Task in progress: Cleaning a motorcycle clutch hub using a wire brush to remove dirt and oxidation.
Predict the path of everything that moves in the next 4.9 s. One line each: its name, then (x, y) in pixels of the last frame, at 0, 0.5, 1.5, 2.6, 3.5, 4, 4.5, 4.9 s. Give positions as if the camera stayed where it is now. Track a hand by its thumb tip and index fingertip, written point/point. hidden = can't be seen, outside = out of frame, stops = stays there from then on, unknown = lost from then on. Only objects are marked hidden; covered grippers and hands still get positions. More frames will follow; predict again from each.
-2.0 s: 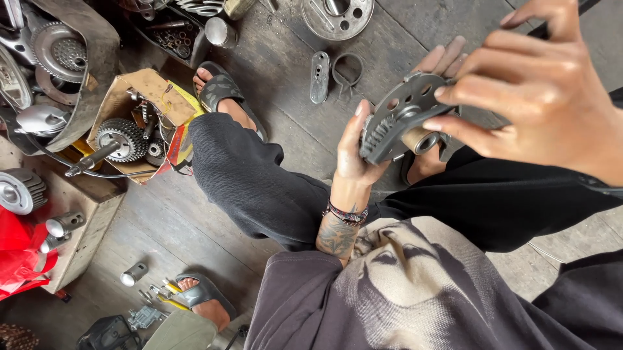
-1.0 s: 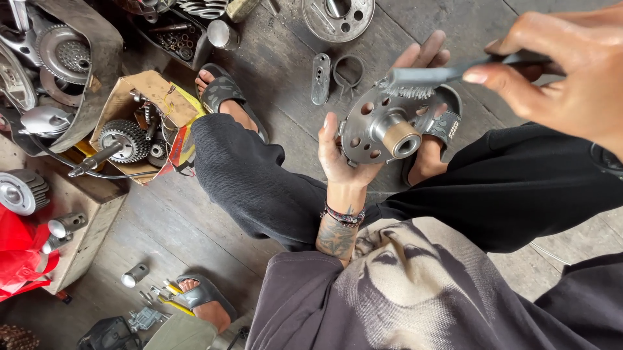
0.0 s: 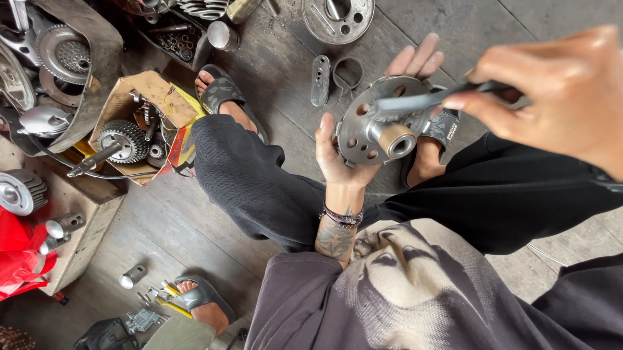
round metal clutch hub: (385, 122) (392, 124) (391, 118) (392, 126) (402, 126) (401, 123) stops
dark-handled wire brush: (453, 95) (465, 61) (467, 62) (454, 71) (470, 68) (474, 62) (465, 64) (467, 80)
left hand: (328, 117)/(413, 51) (332, 113)/(428, 49) (321, 105)/(418, 46) (325, 122)/(423, 51) (331, 114)/(439, 53) (328, 109)/(440, 52) (330, 106)/(439, 52) (326, 109)/(430, 48)
right hand: (445, 91)/(490, 86) (459, 71)/(495, 38) (470, 68)/(495, 41) (451, 89)/(484, 61) (460, 88)/(501, 41) (463, 84)/(509, 43) (456, 80)/(514, 40) (447, 93)/(500, 55)

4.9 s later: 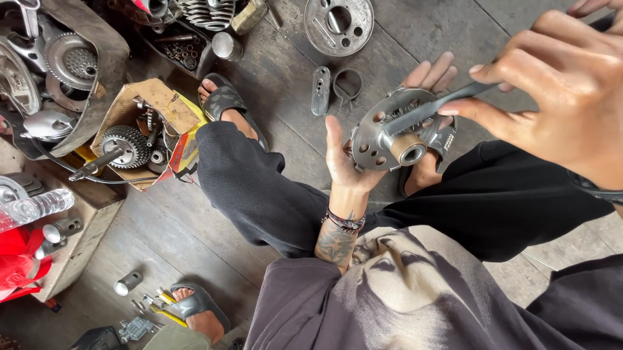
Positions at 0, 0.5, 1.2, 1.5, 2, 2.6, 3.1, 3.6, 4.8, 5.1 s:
round metal clutch hub: (397, 131) (386, 118) (366, 28) (368, 39) (335, 8) (345, 8) (297, 17) (331, 41) (368, 37) (357, 37)
dark-handled wire brush: (461, 94) (574, 11) outside hidden outside outside outside outside outside outside
left hand: (328, 119)/(426, 64) (334, 107)/(394, 38) (267, 21)/outside (274, 5)/outside outside outside outside outside outside outside
right hand: (443, 105)/(492, 71) (607, 3)/outside outside unknown

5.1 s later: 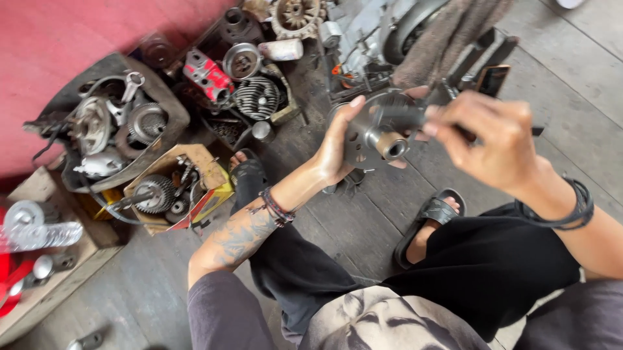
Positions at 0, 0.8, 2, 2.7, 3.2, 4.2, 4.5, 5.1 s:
round metal clutch hub: (382, 131) (376, 136) (383, 145) (380, 145) (377, 142) (383, 147) stops
dark-handled wire brush: (450, 122) (455, 125) (458, 149) (461, 151) (472, 145) (474, 153) (475, 143) (477, 142)
left hand: (362, 97)/(419, 92) (358, 106)/(412, 90) (402, 174)/(406, 99) (397, 172)/(399, 95) (396, 171)/(398, 92) (402, 177)/(406, 103) stops
right hand: (431, 120)/(437, 124) (434, 118)/(448, 122) (456, 152)/(456, 135) (451, 152)/(459, 144) (462, 151)/(470, 150) (463, 150)/(471, 147) (465, 144)/(475, 144) (465, 151)/(474, 150)

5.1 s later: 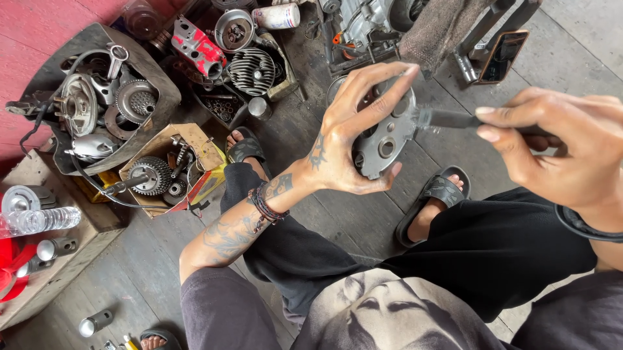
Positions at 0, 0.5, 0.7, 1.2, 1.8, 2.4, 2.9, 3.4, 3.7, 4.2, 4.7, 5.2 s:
round metal clutch hub: (384, 130) (385, 136) (385, 136) (385, 132) (384, 132) (387, 140) (386, 144) (392, 147) (394, 145) stops
dark-handled wire brush: (492, 122) (485, 137) (485, 138) (475, 145) (483, 127) (485, 135) (516, 93) (490, 141) (491, 141) (490, 122) (492, 128) (497, 130)
left hand: (404, 165)/(411, 79) (404, 165)/(414, 83) (405, 168)/(415, 86) (403, 162)/(411, 79) (405, 166)/(413, 82) (405, 171)/(416, 90) (394, 180)/(422, 95) (403, 182)/(428, 100) (405, 175)/(428, 99) (410, 177)/(431, 101) (407, 181)/(431, 103) (411, 186)/(432, 105)
right hand: (478, 133)/(488, 130) (478, 133)/(486, 131) (473, 141)/(481, 133) (478, 136)/(481, 138) (472, 136)/(480, 131) (471, 141)/(479, 134) (520, 95)/(527, 80) (444, 149)/(441, 128) (427, 145)/(433, 141) (428, 151)/(440, 152) (428, 150)/(436, 148) (429, 156)/(454, 163)

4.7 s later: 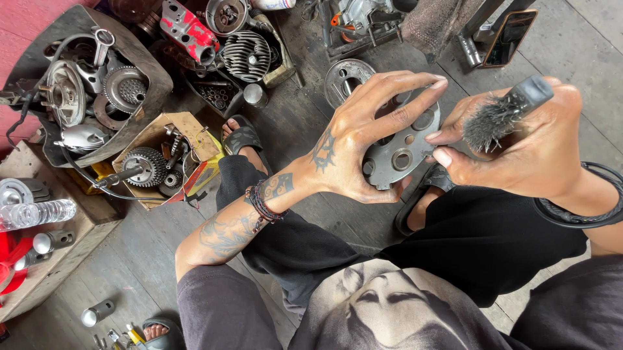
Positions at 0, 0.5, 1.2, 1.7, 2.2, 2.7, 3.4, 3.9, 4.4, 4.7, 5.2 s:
round metal clutch hub: (401, 139) (401, 143) (404, 145) (404, 141) (404, 116) (423, 100) (388, 121) (384, 119) (386, 108) (375, 114) (372, 115)
dark-handled wire brush: (506, 119) (512, 120) (514, 118) (471, 117) (477, 86) (521, 43) (484, 29) (505, 51) (466, 71) (462, 92) (463, 82)
left hand: (412, 175)/(440, 91) (417, 180)/(441, 93) (418, 184)/(446, 96) (420, 177)/(441, 88) (429, 144)/(423, 58) (374, 114)/(422, 77) (406, 149)/(401, 122) (403, 133)/(407, 106) (380, 102)/(391, 83) (396, 112)/(402, 89) (398, 108)/(406, 95)
right hand: (435, 142)/(443, 140) (436, 148)/(463, 156) (453, 148)/(455, 149) (461, 136)/(451, 108) (425, 133)/(446, 117) (475, 59)/(471, 66) (470, 41)/(469, 24) (417, 87)/(434, 69) (390, 99)/(410, 85) (398, 109)/(418, 97) (402, 96)/(421, 87)

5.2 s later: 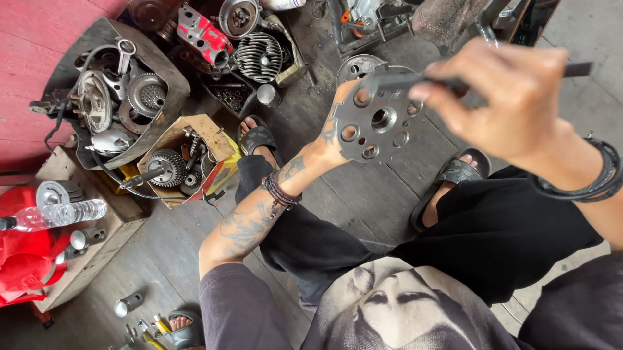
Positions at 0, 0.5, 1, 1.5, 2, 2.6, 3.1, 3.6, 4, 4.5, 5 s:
round metal clutch hub: (380, 116) (379, 112) (392, 120) (391, 120) (377, 107) (363, 111) (365, 102) (349, 96) (348, 101) (343, 109) (347, 95)
dark-handled wire brush: (472, 80) (459, 92) (475, 79) (488, 67) (478, 92) (416, 119) (440, 91) (450, 89) (452, 88) (471, 108) (472, 102)
left hand: (406, 108)/(414, 94) (399, 103)/(400, 102) (397, 115)/(386, 116) (401, 111)/(385, 117) (394, 107)/(379, 105) (363, 96)/(367, 103) (363, 81)/(364, 97) (375, 80)/(371, 89) (383, 89)/(376, 92) (385, 103)/(375, 99) (401, 102)/(388, 91)
right hand: (409, 96)/(430, 86) (410, 101)/(431, 90) (429, 87)/(447, 76) (441, 72)/(462, 67) (417, 113)/(436, 103) (405, 115)/(416, 132) (440, 89)/(430, 86) (445, 100)/(439, 84) (442, 97)/(444, 104) (436, 117)/(452, 114) (418, 142)/(433, 99)

